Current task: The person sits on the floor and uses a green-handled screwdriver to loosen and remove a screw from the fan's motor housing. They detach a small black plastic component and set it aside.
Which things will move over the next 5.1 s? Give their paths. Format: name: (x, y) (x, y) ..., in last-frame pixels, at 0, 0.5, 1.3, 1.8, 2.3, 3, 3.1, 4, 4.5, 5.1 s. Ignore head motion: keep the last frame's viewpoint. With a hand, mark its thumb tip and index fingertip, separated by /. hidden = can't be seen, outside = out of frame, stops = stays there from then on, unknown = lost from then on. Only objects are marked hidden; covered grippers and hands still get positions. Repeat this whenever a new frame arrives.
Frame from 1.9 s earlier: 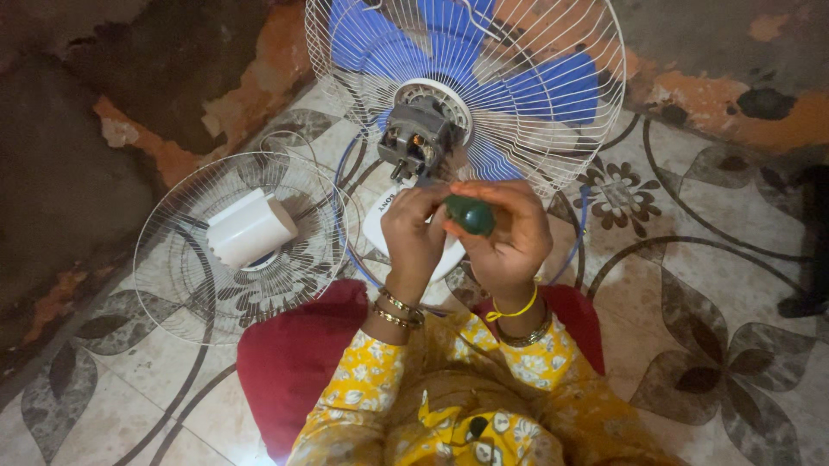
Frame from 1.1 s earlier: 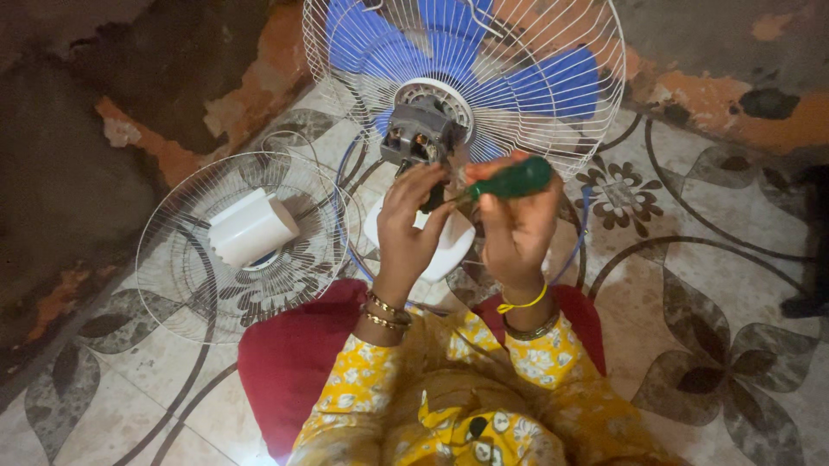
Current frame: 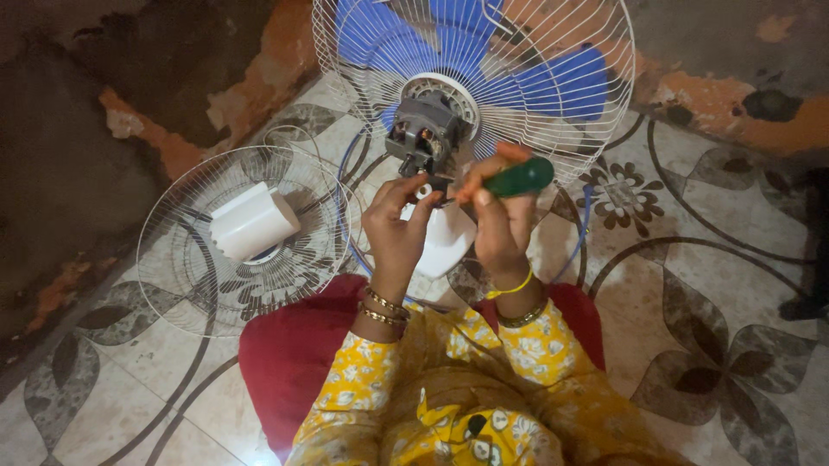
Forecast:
green-handled screwdriver: (500, 185) (496, 196) (476, 197) (477, 207) (500, 199) (490, 208) (492, 215) (472, 210) (496, 206) (487, 195)
left hand: (438, 195)/(424, 176) (443, 196)/(430, 177) (473, 224)/(455, 162) (499, 197)/(468, 178) (496, 209)/(499, 174) (490, 217)/(496, 178) (488, 219)/(485, 190) (489, 203)/(474, 181) (499, 212)/(487, 180) (493, 207)/(484, 177)
right hand: (481, 191)/(495, 154) (488, 207)/(481, 177) (485, 198)/(473, 175) (451, 216)/(470, 194) (515, 198)/(493, 186) (509, 199)/(482, 179) (498, 207)/(480, 186) (474, 212)/(469, 184) (509, 202)/(486, 194) (506, 205)/(480, 192)

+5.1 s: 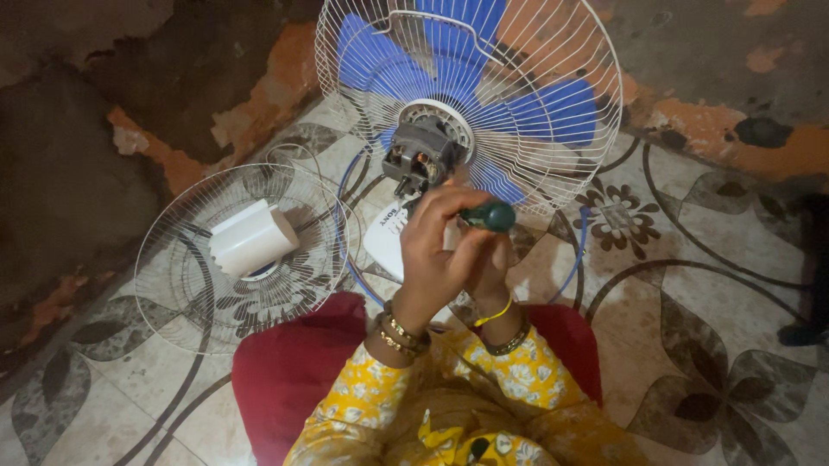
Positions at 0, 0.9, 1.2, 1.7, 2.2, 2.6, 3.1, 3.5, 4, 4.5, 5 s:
green-handled screwdriver: (482, 215) (490, 229) (492, 232) (504, 199) (485, 196) (508, 192) (532, 183) (547, 191) (546, 188) (564, 192) (554, 189)
left hand: (486, 229)/(477, 200) (495, 240)/(487, 211) (484, 247)/(495, 194) (429, 200)/(429, 184) (455, 211)/(453, 182) (426, 218)/(418, 197) (355, 176)/(376, 154) (384, 186)/(400, 165) (398, 194)/(413, 177) (471, 211)/(464, 204) (460, 206)/(467, 200)
right hand: (502, 224)/(477, 210) (489, 234)/(494, 219) (482, 237)/(472, 220) (497, 211)/(502, 180) (489, 209)/(467, 192) (472, 186)/(490, 186) (513, 186)/(508, 200) (526, 194)/(513, 204) (530, 193)/(508, 196) (547, 192)/(537, 201) (538, 193)/(519, 199)

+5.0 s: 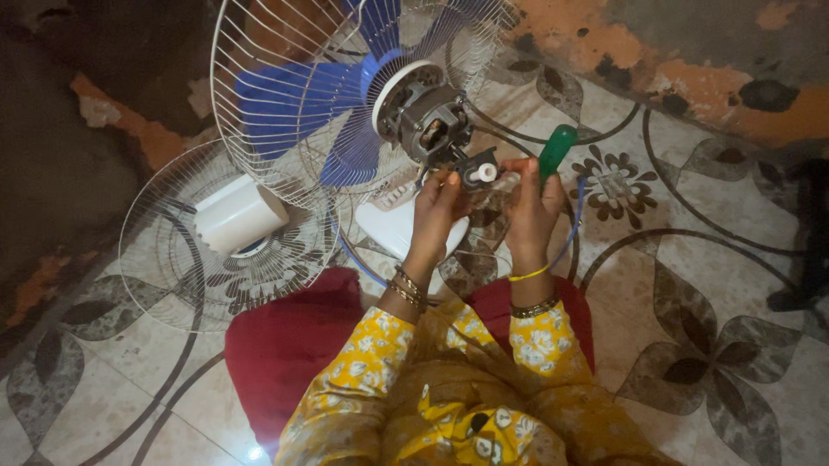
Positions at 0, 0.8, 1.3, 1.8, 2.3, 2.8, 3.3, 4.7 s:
green-handled screwdriver: (551, 157) (633, 159) (576, 165) (571, 176) (564, 178) (574, 173) (537, 201) (524, 167)
left hand: (453, 176)/(460, 170) (448, 181)/(440, 174) (439, 183)/(436, 175) (440, 183)/(435, 175) (436, 182)/(435, 173) (433, 183)/(433, 174) (438, 189)/(420, 168) (450, 181)/(449, 187)
right hand: (535, 161)/(514, 168) (677, 172)/(611, 159) (609, 184)/(553, 158) (603, 202)/(547, 169) (595, 199)/(534, 174) (615, 188)/(547, 170) (575, 225)/(505, 200) (565, 190)/(513, 153)

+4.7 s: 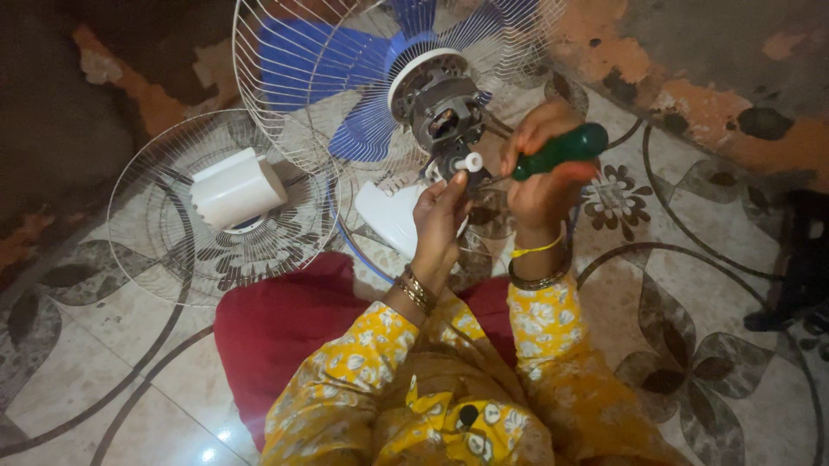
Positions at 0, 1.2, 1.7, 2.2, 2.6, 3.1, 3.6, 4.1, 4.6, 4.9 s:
green-handled screwdriver: (544, 158) (556, 156) (549, 174) (518, 144) (521, 162) (542, 168) (550, 188) (521, 198) (535, 167) (554, 155)
right hand: (584, 180)/(532, 145) (584, 162)/(545, 175) (550, 184)/(540, 155) (539, 135)/(522, 118) (556, 170)/(501, 153) (584, 176)/(581, 137) (539, 214)/(537, 211) (558, 182)/(538, 169) (571, 137)/(526, 153) (650, 143)/(606, 119)

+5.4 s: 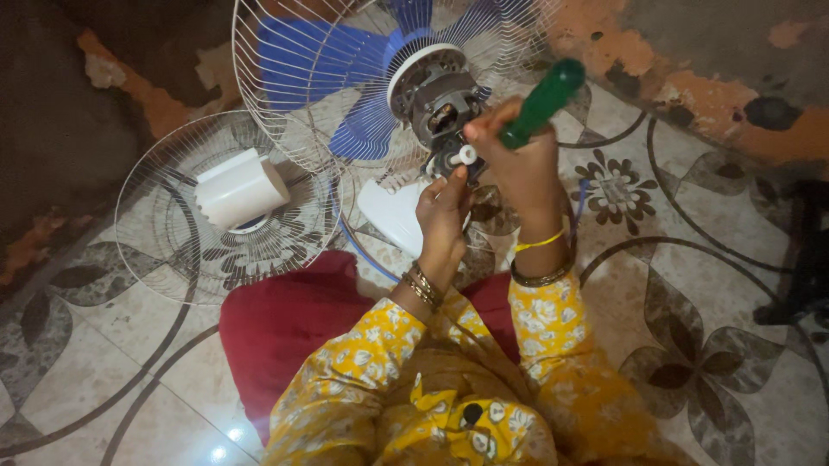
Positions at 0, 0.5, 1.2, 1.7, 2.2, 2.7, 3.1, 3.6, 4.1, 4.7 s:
green-handled screwdriver: (528, 119) (530, 129) (539, 128) (549, 201) (530, 235) (538, 185) (528, 179) (556, 122) (475, 204) (510, 154)
left hand: (460, 170)/(455, 178) (463, 171)/(455, 175) (461, 169)/(462, 176) (463, 205)/(420, 164) (520, 233)/(539, 195) (421, 175)/(415, 165) (444, 169)/(454, 169) (441, 165)/(450, 168) (446, 174)/(446, 171) (451, 175)/(450, 165)
right hand: (469, 126)/(488, 131) (469, 131)/(464, 127) (491, 118)/(471, 121) (495, 153)/(490, 128) (479, 180)/(492, 128) (549, 207)/(557, 155) (531, 203)/(555, 163) (609, 88)/(553, 102) (519, 182)/(455, 197) (509, 177)/(536, 125)

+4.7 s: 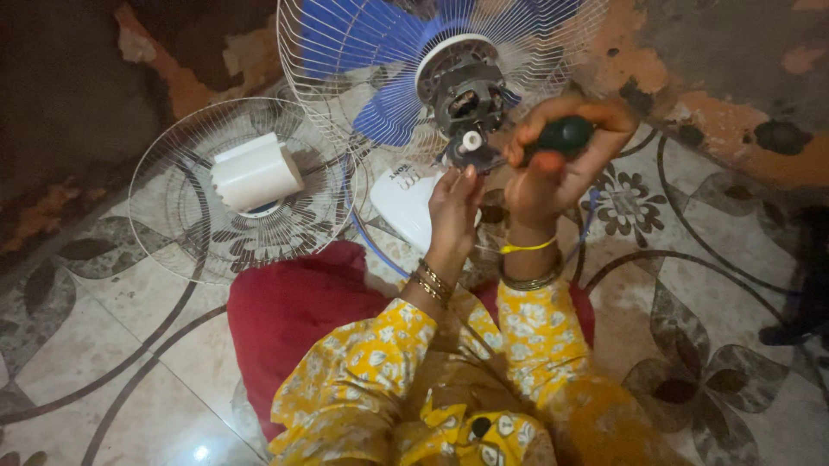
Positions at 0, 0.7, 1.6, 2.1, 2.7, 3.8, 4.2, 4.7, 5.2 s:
green-handled screwdriver: (549, 140) (561, 148) (499, 251) (505, 262) (500, 223) (453, 154) (471, 167) (480, 172) (463, 159)
table fan with blue blades: (460, 78) (478, 74) (448, 88) stops
left hand: (469, 172)/(468, 163) (453, 179)/(452, 177) (462, 185)/(459, 179) (467, 188)/(463, 179) (466, 190)/(458, 182) (456, 181)/(451, 176) stops
right hand: (549, 160)/(575, 114) (588, 165)/(592, 125) (543, 315)/(521, 238) (541, 362)/(542, 258) (558, 272)/(537, 206) (456, 187)/(472, 132) (449, 190)/(489, 142) (506, 230)/(503, 143) (486, 178)/(471, 133)

